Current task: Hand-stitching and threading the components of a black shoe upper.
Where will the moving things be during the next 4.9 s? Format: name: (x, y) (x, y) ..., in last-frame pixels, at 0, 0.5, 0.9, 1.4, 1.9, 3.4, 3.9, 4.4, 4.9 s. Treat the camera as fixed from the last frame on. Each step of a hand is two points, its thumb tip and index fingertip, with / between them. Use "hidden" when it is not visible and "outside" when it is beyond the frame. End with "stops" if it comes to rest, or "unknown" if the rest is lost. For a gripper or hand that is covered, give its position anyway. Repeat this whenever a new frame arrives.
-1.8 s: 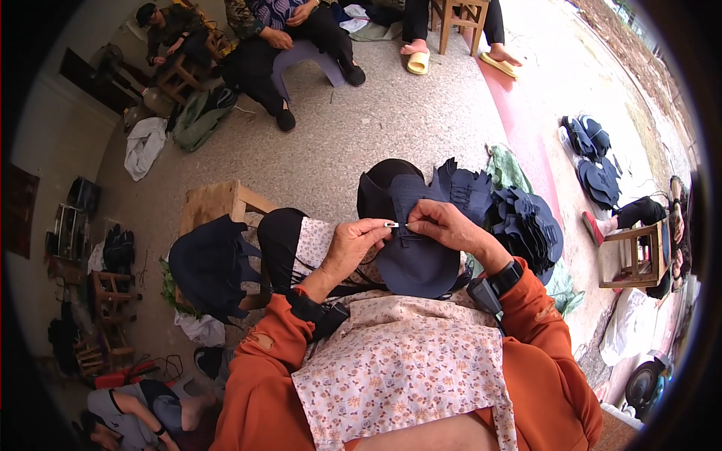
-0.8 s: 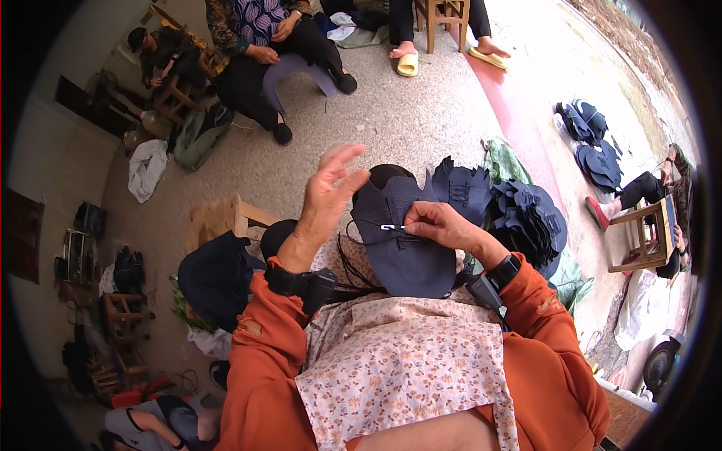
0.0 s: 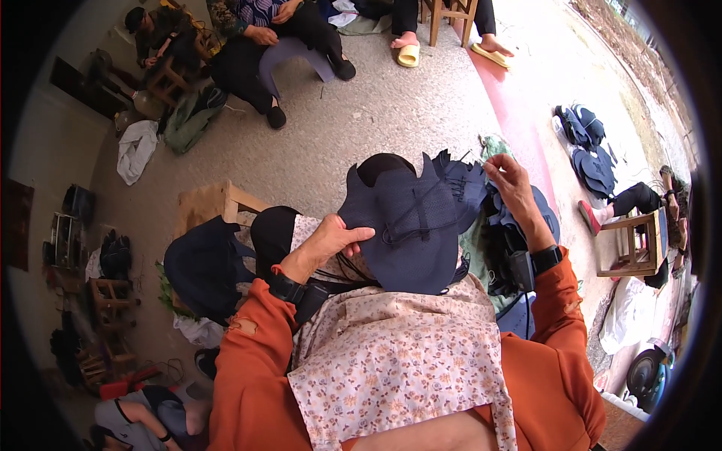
navy fabric shoe upper: (406, 228) (406, 233) (407, 227) (393, 202) (371, 183) (386, 175) (379, 187) (385, 181) (385, 189)
metal lacing needle: (402, 209) (410, 202) (406, 168) (416, 202) hidden hidden hidden hidden hidden
black shoelace: (406, 219) (396, 231) (397, 219) hidden hidden hidden hidden hidden hidden
left hand: (373, 231)/(367, 238) (390, 253)/(391, 221) (392, 252)/(392, 213) (395, 239)/(391, 235) (391, 221)/(391, 223) unknown
right hand: (486, 167)/(487, 168) (417, 217)/(421, 209) (413, 183)/(419, 174) (423, 210)/(417, 195) (419, 187)/(410, 176) (415, 183)/(409, 166) (420, 189)/(415, 172) (421, 190)/(417, 173) (417, 196)/(414, 178)

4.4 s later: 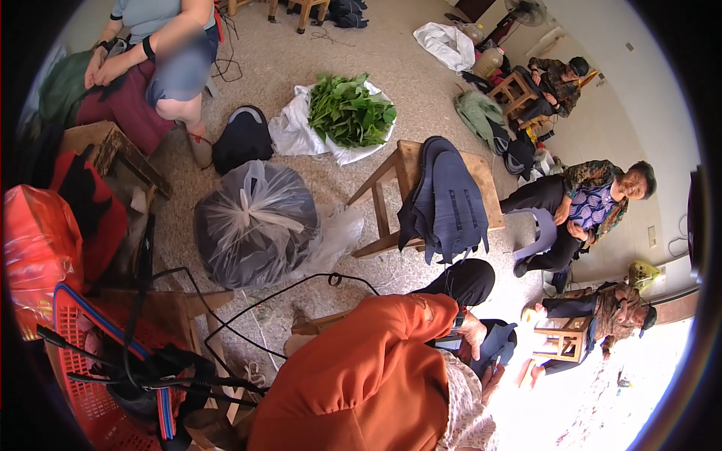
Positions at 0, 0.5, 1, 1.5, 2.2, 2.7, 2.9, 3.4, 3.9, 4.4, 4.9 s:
navy fabric shoe upper: (494, 345) (492, 347) (473, 358) (480, 377) (494, 359) stops
metal lacing needle: hidden hidden (483, 382) (501, 385) (497, 367) (492, 364) (489, 356) stops
black shoelace: hidden hidden (478, 358) (483, 369) (498, 355) (496, 355) (493, 354) (495, 342) (482, 329) (499, 349) (496, 346)
left hand: (474, 360)/(465, 357) (472, 361)/(463, 357) (484, 329)/(490, 302) (494, 369)/(515, 375) (506, 345)/(499, 345) (489, 358)/(490, 353) (485, 361)/(485, 356) (492, 333)/(503, 328) (480, 301)/(480, 293) (496, 348)/(495, 348) (494, 346)/(491, 344)
right hand: (490, 369)/(498, 363) (489, 369)/(496, 363) (479, 387)/(474, 388) (489, 388)/(498, 386) (493, 377)/(496, 374) (488, 374)/(489, 373) (484, 369)/(484, 368) (486, 366)/(486, 366) stops

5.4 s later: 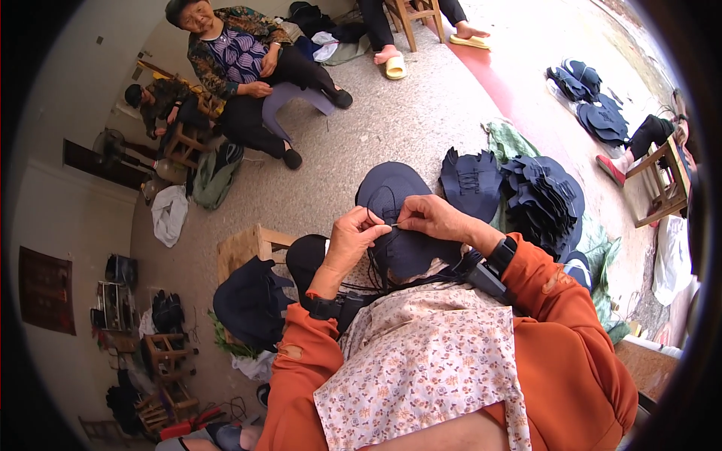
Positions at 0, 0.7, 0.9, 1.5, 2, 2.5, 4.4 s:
navy fabric shoe upper: (399, 221) (401, 221) (400, 221) (401, 220) (408, 237) (405, 201) (409, 226)
metal lacing needle: (394, 227) (395, 224) (394, 227) (407, 227) (398, 169) (444, 186) (409, 209)
black shoelace: (384, 213) (385, 212) (383, 220) (395, 219) (411, 233) (403, 188) (401, 224)
left hand: (385, 228)/(381, 227) (386, 225)/(387, 219) (386, 231)/(383, 221) (369, 212)/(373, 212) (392, 204)/(399, 205) (373, 211)/(366, 195) (390, 225)/(390, 211)
right hand: (403, 227)/(404, 222) (403, 226)/(405, 223) (403, 228)/(404, 225) (427, 230)/(427, 229) (408, 196)/(402, 174) (436, 200)/(441, 208) (425, 209)/(421, 205)

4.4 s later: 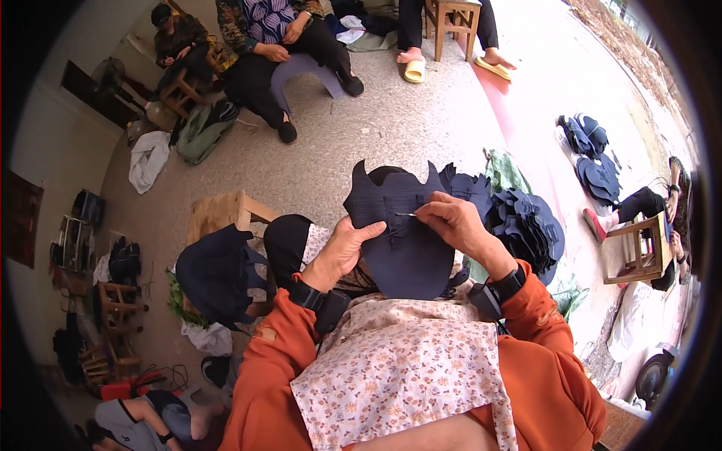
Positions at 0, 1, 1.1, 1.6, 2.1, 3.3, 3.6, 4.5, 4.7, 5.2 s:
navy fabric shoe upper: (403, 231) (400, 238) (402, 238) (402, 241) (404, 242) (403, 244) (402, 244) (407, 245) (409, 246) (404, 241)
metal lacing needle: (407, 214) (390, 219) (390, 219) (390, 225) (389, 223) (390, 223) (390, 223) (396, 223) (397, 227) (413, 217)
left hand: (384, 225)/(386, 211) (379, 234)/(384, 236) (375, 239)/(378, 243) (371, 229)/(375, 227) (376, 217)/(378, 208) (379, 214)/(379, 206) (379, 213)/(379, 205) (385, 228)/(385, 214) (384, 237)/(381, 215) (371, 226)/(369, 230)
right hand: (423, 218)/(420, 213) (407, 222)/(409, 218) (409, 221)/(412, 218) (404, 227)/(409, 223) (402, 227)/(405, 223) (400, 226)/(405, 224) (400, 226)/(404, 224) (401, 227)/(406, 227) (403, 230)/(406, 231) (433, 213)/(437, 211)

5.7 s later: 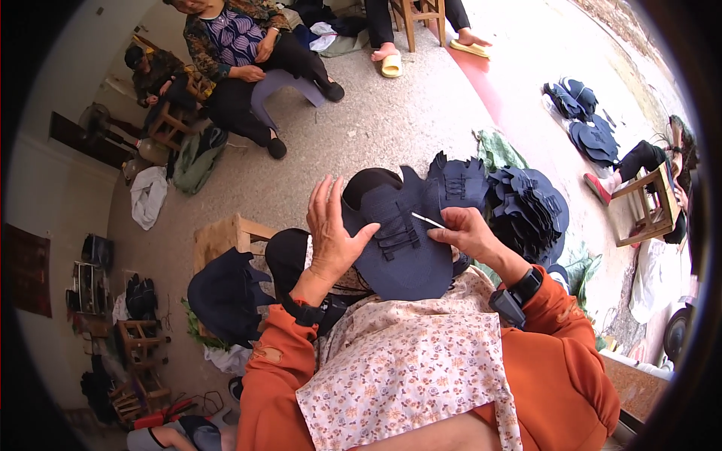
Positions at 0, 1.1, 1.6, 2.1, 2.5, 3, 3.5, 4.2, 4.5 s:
navy fabric shoe upper: (402, 237) (386, 216) (393, 216) (394, 213) (390, 217) stops
metal lacing needle: (428, 221) (391, 234) (405, 229) (398, 226) (384, 225) (391, 227) stops
black shoelace: (396, 233) (388, 212) (392, 214) (393, 213) (368, 214) (374, 225) (381, 223) stops
left hand: (373, 224)/(334, 179) (356, 238)/(365, 229) (380, 228)/(380, 221) (383, 232)/(382, 228) (340, 237)/(332, 231) (334, 245)/(332, 240) (365, 230)/(368, 224) (368, 228)/(373, 224) (375, 234)/(377, 230)
right hand: (431, 231)/(432, 234) (414, 235)/(408, 232) (416, 236)/(411, 232) (416, 232)/(413, 228) (400, 229)/(406, 226) (405, 239)/(407, 230) (401, 235)/(400, 231) stops

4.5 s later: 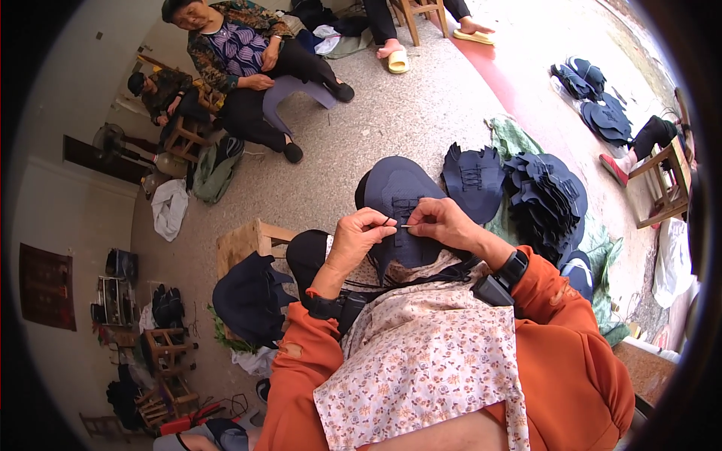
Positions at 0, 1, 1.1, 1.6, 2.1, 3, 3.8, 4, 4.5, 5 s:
metal lacing needle: (405, 227) (466, 218) (466, 154) (437, 157) (437, 174) (451, 175) (410, 187) (414, 200) (401, 197) (402, 202)
black shoelace: (399, 218) (411, 220) (412, 223) (395, 198) (404, 215) (401, 210) (394, 218) (398, 220) (403, 217) (405, 217)
left hand: (390, 229)/(392, 225) (386, 203)/(389, 202) (392, 202)/(395, 203) (362, 191)/(352, 178) (395, 216)/(388, 209) (384, 219)/(382, 202) (390, 218)/(390, 205) (388, 221)/(389, 212) (380, 206)/(355, 189) (390, 202)/(380, 190)
right hand: (414, 232)/(414, 227) (478, 228)/(480, 220) (456, 183)/(455, 166) (430, 171)/(439, 181) (433, 186)/(438, 193) (441, 186)/(447, 191) (414, 201)/(419, 191) (422, 204)/(427, 195) (420, 196)/(415, 193) (421, 199)/(417, 196)

